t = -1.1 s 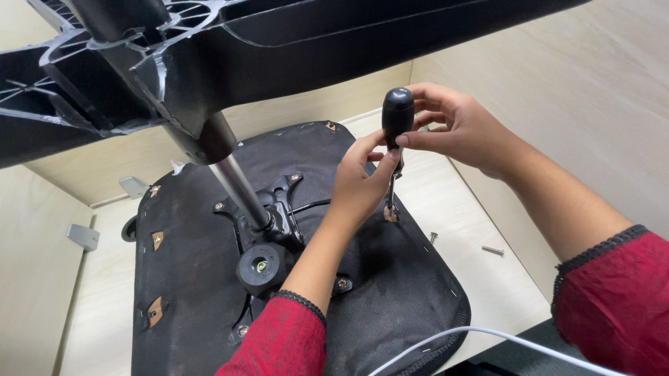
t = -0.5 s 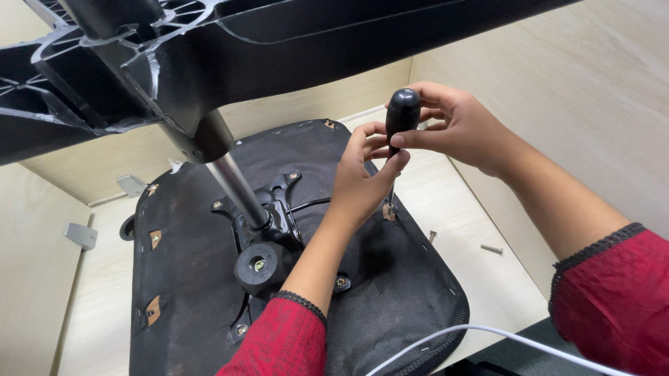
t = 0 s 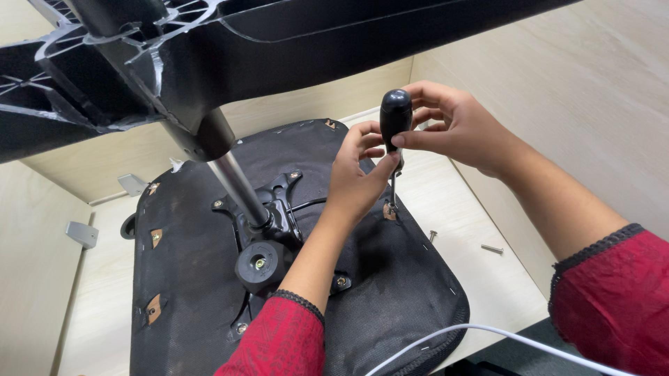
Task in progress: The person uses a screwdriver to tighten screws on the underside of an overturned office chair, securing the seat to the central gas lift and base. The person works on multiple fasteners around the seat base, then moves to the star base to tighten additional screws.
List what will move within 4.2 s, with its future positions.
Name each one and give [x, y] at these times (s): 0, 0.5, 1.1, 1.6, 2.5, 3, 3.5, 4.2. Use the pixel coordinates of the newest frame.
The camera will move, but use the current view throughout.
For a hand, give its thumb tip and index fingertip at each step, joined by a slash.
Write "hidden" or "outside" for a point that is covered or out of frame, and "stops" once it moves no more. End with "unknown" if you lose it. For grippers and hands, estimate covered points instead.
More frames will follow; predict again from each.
left hand: [399, 155]/[386, 131] [400, 151]/[386, 125] [400, 151]/[390, 118] [402, 149]/[379, 130] [392, 152]/[379, 116] [401, 154]/[388, 123] [407, 155]/[384, 120] [414, 153]/[393, 123]

